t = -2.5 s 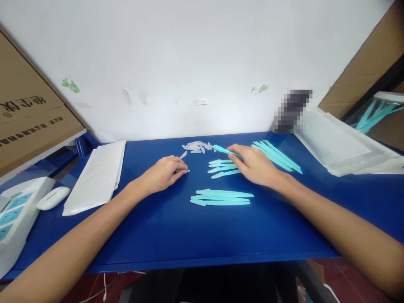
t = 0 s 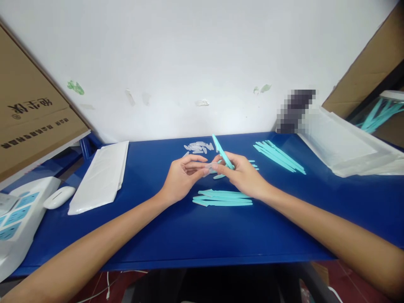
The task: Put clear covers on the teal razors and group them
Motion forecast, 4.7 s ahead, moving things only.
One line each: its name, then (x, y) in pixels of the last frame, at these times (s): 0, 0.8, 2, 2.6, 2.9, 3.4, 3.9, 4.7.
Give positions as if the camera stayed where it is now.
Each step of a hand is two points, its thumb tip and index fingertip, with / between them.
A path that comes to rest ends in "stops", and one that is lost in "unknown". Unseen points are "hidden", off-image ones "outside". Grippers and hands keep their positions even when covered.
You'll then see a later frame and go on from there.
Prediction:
teal razor: (223, 154) (220, 158) (219, 158) (227, 155) (225, 156) (234, 150) (230, 155) (224, 161)
clear razor cover: (210, 168) (212, 182) (209, 170) (211, 164) (211, 164) (199, 166) (200, 167) (201, 170)
left hand: (212, 171)/(207, 162) (213, 184)/(219, 178) (208, 173)/(206, 171) (203, 168)/(212, 161) (206, 169)/(212, 163) (198, 168)/(199, 165) (201, 170)/(199, 167) (202, 173)/(201, 171)
right hand: (210, 165)/(215, 169) (214, 177)/(214, 178) (212, 168)/(204, 175) (216, 160)/(215, 176) (215, 163)/(213, 177) (230, 156)/(217, 158) (232, 166)/(214, 166) (224, 164)/(213, 173)

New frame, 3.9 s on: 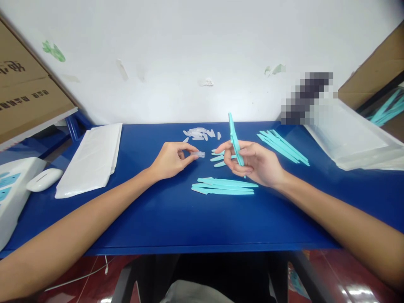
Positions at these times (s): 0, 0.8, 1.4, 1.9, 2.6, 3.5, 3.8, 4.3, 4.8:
teal razor: (235, 141) (227, 147) (222, 157) (220, 156) (219, 160) (217, 160) (217, 160) (232, 150) (231, 151)
clear razor cover: (199, 154) (201, 157) (201, 157) (202, 156) (203, 157) (207, 159) (208, 159) (217, 150) (217, 150)
left hand: (201, 157)/(198, 154) (202, 160)/(200, 158) (200, 159)/(200, 156) (199, 159)/(202, 155) (202, 160)/(208, 154) (210, 157)/(198, 172) (211, 157)/(200, 170) (176, 135)/(173, 144) (185, 147)/(186, 145)
right hand: (237, 153)/(216, 152) (227, 150)/(214, 160) (225, 154)/(230, 163) (223, 156)/(225, 164) (220, 165)/(213, 158) (216, 166)/(226, 173) (216, 164)/(223, 168) (236, 152)/(227, 147) (232, 157)/(226, 149)

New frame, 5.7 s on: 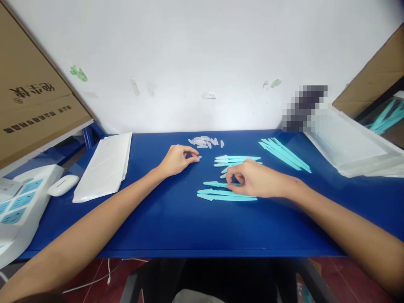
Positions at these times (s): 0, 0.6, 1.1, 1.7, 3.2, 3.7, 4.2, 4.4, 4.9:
teal razor: (229, 185) (230, 183) (232, 180) (231, 175) (228, 163) (225, 171) (222, 173) (222, 172) (227, 166)
clear razor cover: (198, 157) (202, 159) (205, 161) (206, 167) (201, 167) (205, 173) stops
left hand: (199, 159)/(199, 157) (200, 158)/(204, 155) (201, 164)/(203, 165) (203, 165)/(202, 168) (198, 170)/(200, 170) (201, 174)/(200, 174) stops
right hand: (229, 188)/(231, 187) (232, 190)/(225, 183) (237, 183)/(239, 186) (237, 178)/(244, 182) (231, 164)/(227, 166) (230, 171)/(223, 169) (227, 173)/(221, 169) (227, 174)/(221, 168) (231, 170)/(225, 165)

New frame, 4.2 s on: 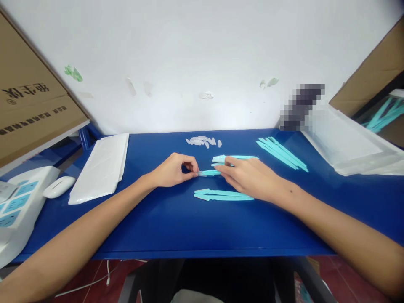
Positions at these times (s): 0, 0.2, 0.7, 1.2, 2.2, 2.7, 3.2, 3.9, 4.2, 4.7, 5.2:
teal razor: (219, 173) (219, 172) (224, 166) (220, 172) (218, 169) (230, 156) (232, 158) stops
clear razor cover: (201, 173) (202, 173) (202, 173) (201, 174) (206, 166) (217, 154) (218, 158) stops
pair of teal razors: (225, 195) (225, 195) (225, 195) (225, 195) (225, 195) (225, 195) (225, 195) (222, 194) (222, 192) (224, 190) (220, 186)
left hand: (198, 175)/(197, 175) (199, 175)/(197, 176) (199, 176)/(196, 175) (200, 176)/(196, 175) (202, 165)/(198, 172) (198, 156)/(200, 151) (191, 158)/(196, 150) (191, 156)/(197, 153) (191, 156)/(196, 152) (191, 157)/(196, 154) (190, 156)/(196, 155)
right hand: (224, 173)/(219, 169) (224, 174)/(218, 168) (228, 170)/(222, 165) (224, 174)/(220, 170) (220, 172)/(215, 172) (232, 159)/(227, 157) (233, 161)/(232, 155) (223, 198)/(224, 196) (224, 195)/(227, 197) (232, 192)/(235, 195) (225, 188)/(228, 191)

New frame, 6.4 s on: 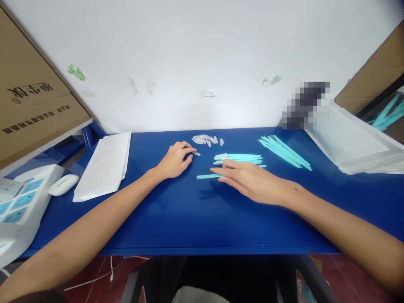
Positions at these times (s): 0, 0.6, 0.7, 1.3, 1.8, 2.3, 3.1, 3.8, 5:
pair of teal razors: (218, 176) (217, 175) (216, 177) (217, 178) (216, 179) (220, 167) (217, 176) (215, 179) hidden
clear razor cover: (197, 154) (198, 156) (198, 155) (210, 152) (196, 170) (196, 168) (201, 177) (203, 176) hidden
left hand: (193, 155)/(198, 153) (194, 156)/(197, 155) (195, 156)/(197, 157) (208, 152)/(209, 151) (194, 174)/(201, 169) (196, 169)/(198, 167) (202, 178)/(205, 172) (204, 176)/(192, 184) (195, 170)/(178, 179)
right hand: (221, 179)/(213, 176) (220, 178)/(212, 175) (221, 177)/(213, 175) (223, 178)/(215, 177) (223, 180)/(215, 178) (227, 169)/(220, 165) (224, 178)/(217, 174) (215, 184)/(207, 184) (244, 163)/(259, 171)

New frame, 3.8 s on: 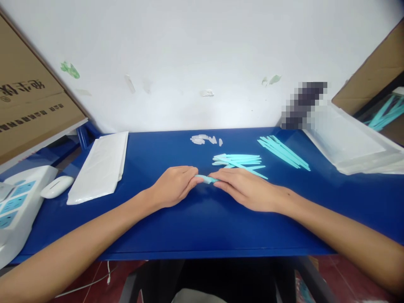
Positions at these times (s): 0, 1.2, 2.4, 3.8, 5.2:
bunch of covered teal razors: (238, 161) (240, 164) (257, 135) (258, 137) (249, 158)
white plastic bag: (101, 167) (101, 167) (107, 168) (172, 198) (174, 199)
left hand: (203, 178)/(191, 185) (194, 171)/(177, 180) (126, 145)/(113, 142) (180, 163)/(190, 158) (295, 126)/(289, 141)
right hand: (214, 185)/(206, 185) (244, 163)/(258, 172) (230, 145)/(237, 148) (232, 140)/(242, 149) (227, 155)/(233, 150)

